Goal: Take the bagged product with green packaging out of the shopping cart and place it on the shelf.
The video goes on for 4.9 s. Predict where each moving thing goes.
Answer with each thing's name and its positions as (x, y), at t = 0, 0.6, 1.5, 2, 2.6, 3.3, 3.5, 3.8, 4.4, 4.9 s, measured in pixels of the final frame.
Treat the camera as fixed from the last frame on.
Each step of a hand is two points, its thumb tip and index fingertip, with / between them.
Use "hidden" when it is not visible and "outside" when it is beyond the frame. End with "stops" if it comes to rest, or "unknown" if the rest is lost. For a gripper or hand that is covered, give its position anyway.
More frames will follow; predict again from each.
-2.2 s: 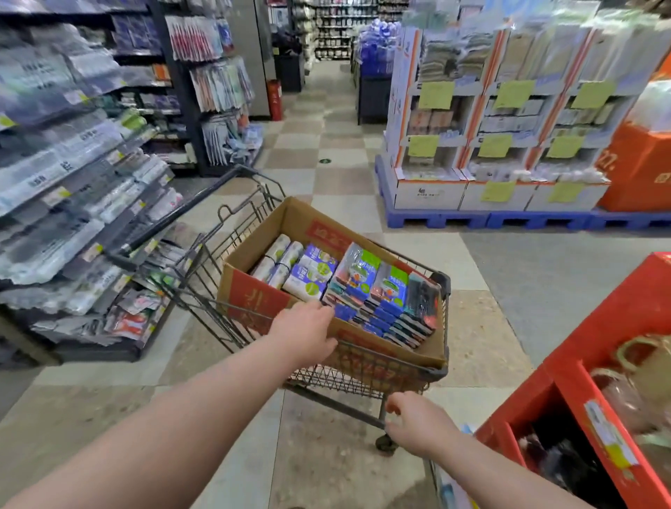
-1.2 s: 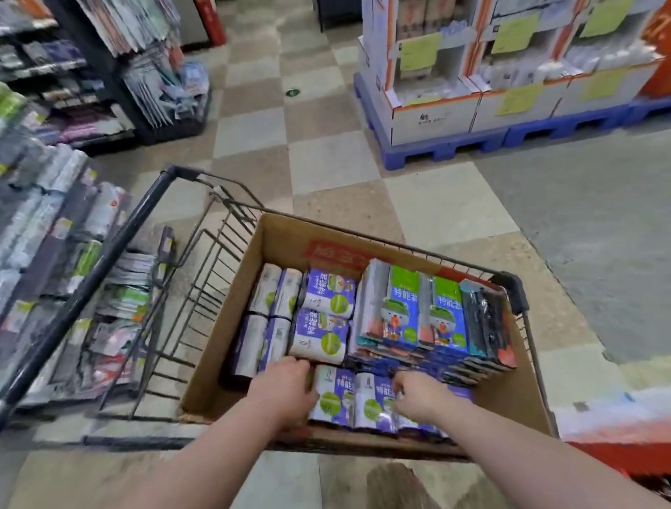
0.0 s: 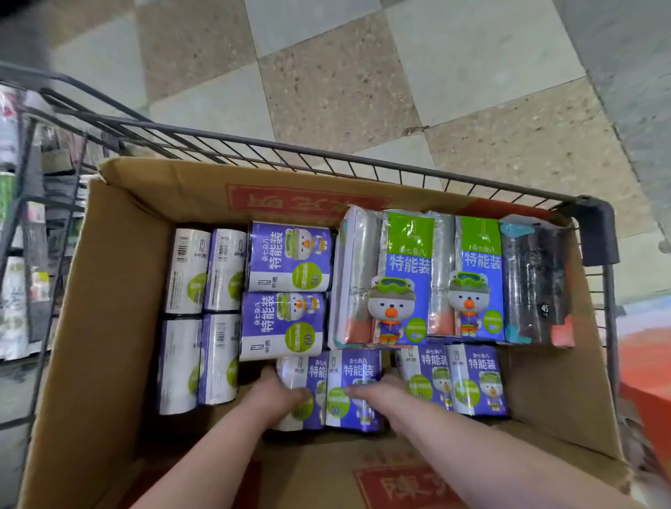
purple and green garbage bag twin-roll pack: (302, 391) (315, 433) outside hidden hidden hidden hidden hidden hidden hidden
purple and green garbage bag twin-roll pack: (353, 388) (391, 416) hidden hidden hidden hidden hidden hidden hidden hidden
left hand: (311, 391)/(276, 373) (323, 402)/(317, 416) outside unknown
right hand: (342, 389)/(368, 378) (384, 399)/(389, 402) unknown

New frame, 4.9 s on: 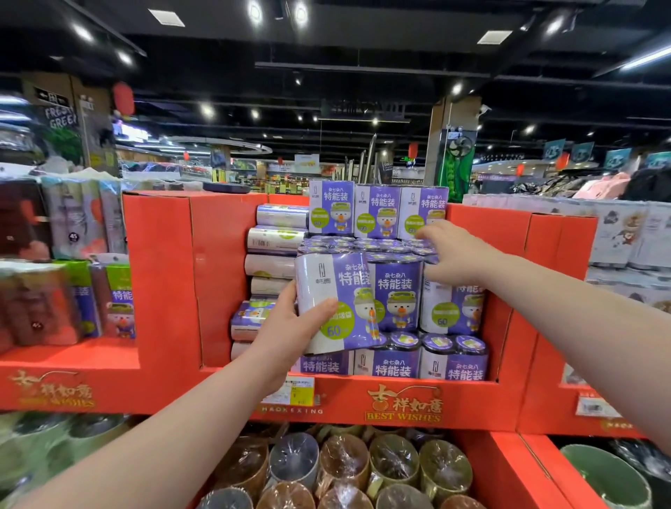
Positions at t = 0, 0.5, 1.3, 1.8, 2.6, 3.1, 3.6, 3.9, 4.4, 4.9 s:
purple and green garbage bag twin-roll pack: (338, 301) (364, 214) (337, 212) (335, 213) (326, 211) (326, 211) (326, 211) hidden hidden hidden
left hand: (333, 300)/(323, 280) (330, 246)/(304, 220) (333, 248)/(323, 254) (335, 247)/(325, 251) (307, 283)/(286, 269) (212, 465)/(179, 431) unknown
right hand: (426, 270)/(416, 236) (368, 202)/(376, 188) (338, 227)/(352, 219) (334, 224)/(357, 213) (320, 262)/(314, 248) (242, 449)/(234, 425) outside unknown

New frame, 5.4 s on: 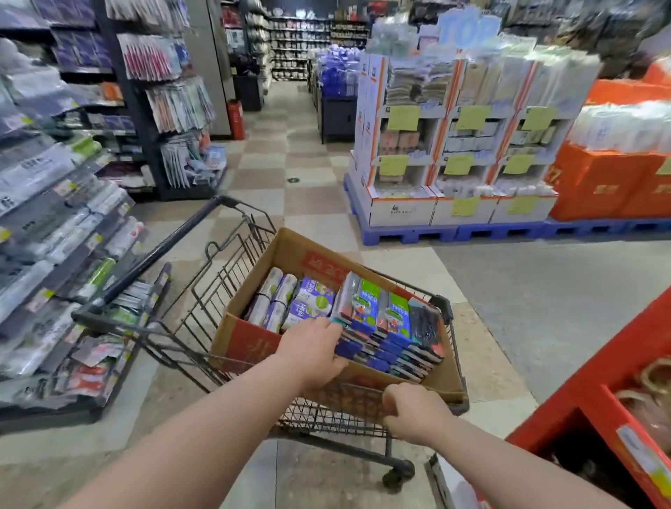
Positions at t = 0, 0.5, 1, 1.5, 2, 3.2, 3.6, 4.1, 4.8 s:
purple and green garbage bag twin-roll pack: hidden (367, 374) (367, 374) (367, 374) (362, 378) (363, 364) (378, 327) (444, 299) outside
purple and green garbage bag twin-roll pack: hidden hidden (393, 367) (402, 384) (393, 407) (401, 379) (422, 350) (499, 338) outside
left hand: (347, 354)/(336, 331) (306, 325)/(304, 305) (310, 321)/(305, 311) (346, 362)/(340, 361) (355, 382)/(348, 379) (365, 358)/(358, 369) (389, 318)/(379, 327) (443, 289)/(444, 279) outside
right hand: (382, 413)/(382, 401) (343, 341)/(347, 335) (376, 353)/(380, 352) (396, 362)/(404, 387) (390, 396)/(404, 405) (396, 363)/(400, 374) (418, 328)/(422, 345) (488, 311)/(497, 336) outside

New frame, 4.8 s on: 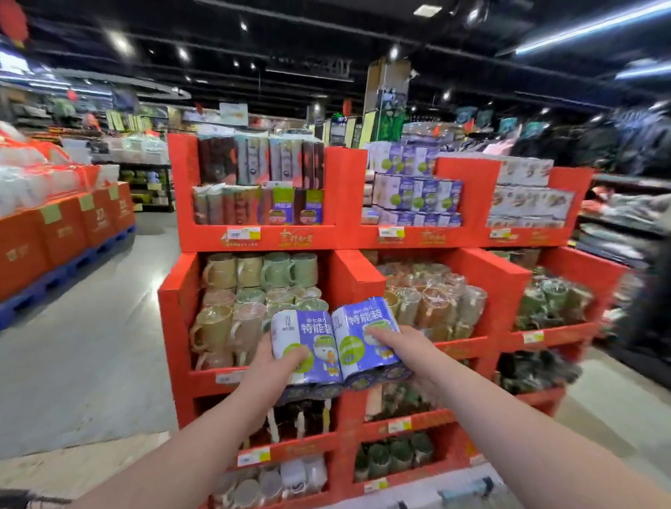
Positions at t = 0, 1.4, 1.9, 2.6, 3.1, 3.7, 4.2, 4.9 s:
purple and green garbage bag twin-roll pack: (306, 352) (433, 241) (410, 217) (407, 160) (393, 156) (409, 151) (440, 156) (433, 161)
purple and green garbage bag twin-roll pack: (369, 340) (476, 240) (444, 216) (432, 156) (412, 160) (418, 158) stops
left hand: (307, 347)/(294, 331) (435, 239)/(426, 228) (414, 215)/(404, 206) (407, 163)/(402, 153) (394, 158)/(388, 150) (411, 153)/(405, 144) (415, 163)/(412, 166) (414, 166)/(414, 169)
right hand: (365, 332)/(365, 342) (474, 229)/(471, 239) (441, 207)/(444, 203) (430, 153)/(434, 148) (412, 158)/(416, 156) (420, 132)/(416, 131) (438, 150)/(437, 142) (433, 156)/(430, 145)

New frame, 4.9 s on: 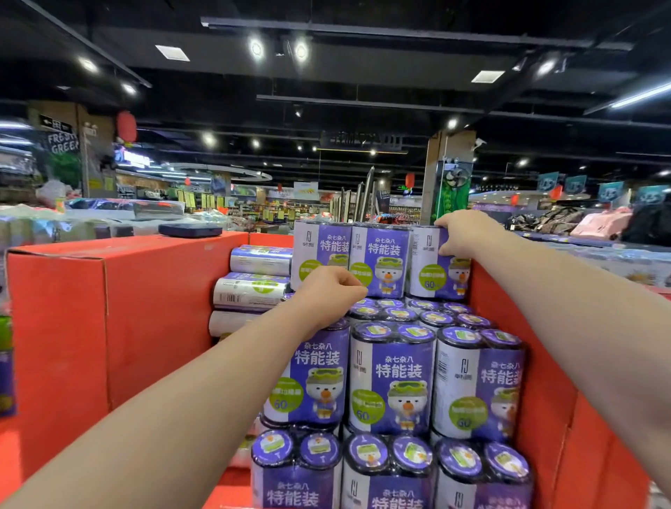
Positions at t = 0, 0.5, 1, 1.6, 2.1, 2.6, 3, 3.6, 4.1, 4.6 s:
purple and green garbage bag twin-roll pack: (439, 262) (440, 263) (460, 267) (460, 267) hidden hidden hidden hidden hidden hidden
left hand: (365, 285)/(365, 292) (353, 275)/(358, 285) (326, 341)/(314, 318) outside unknown
right hand: (438, 251)/(433, 225) (451, 255)/(443, 225) (387, 311)/(372, 285) outside unknown

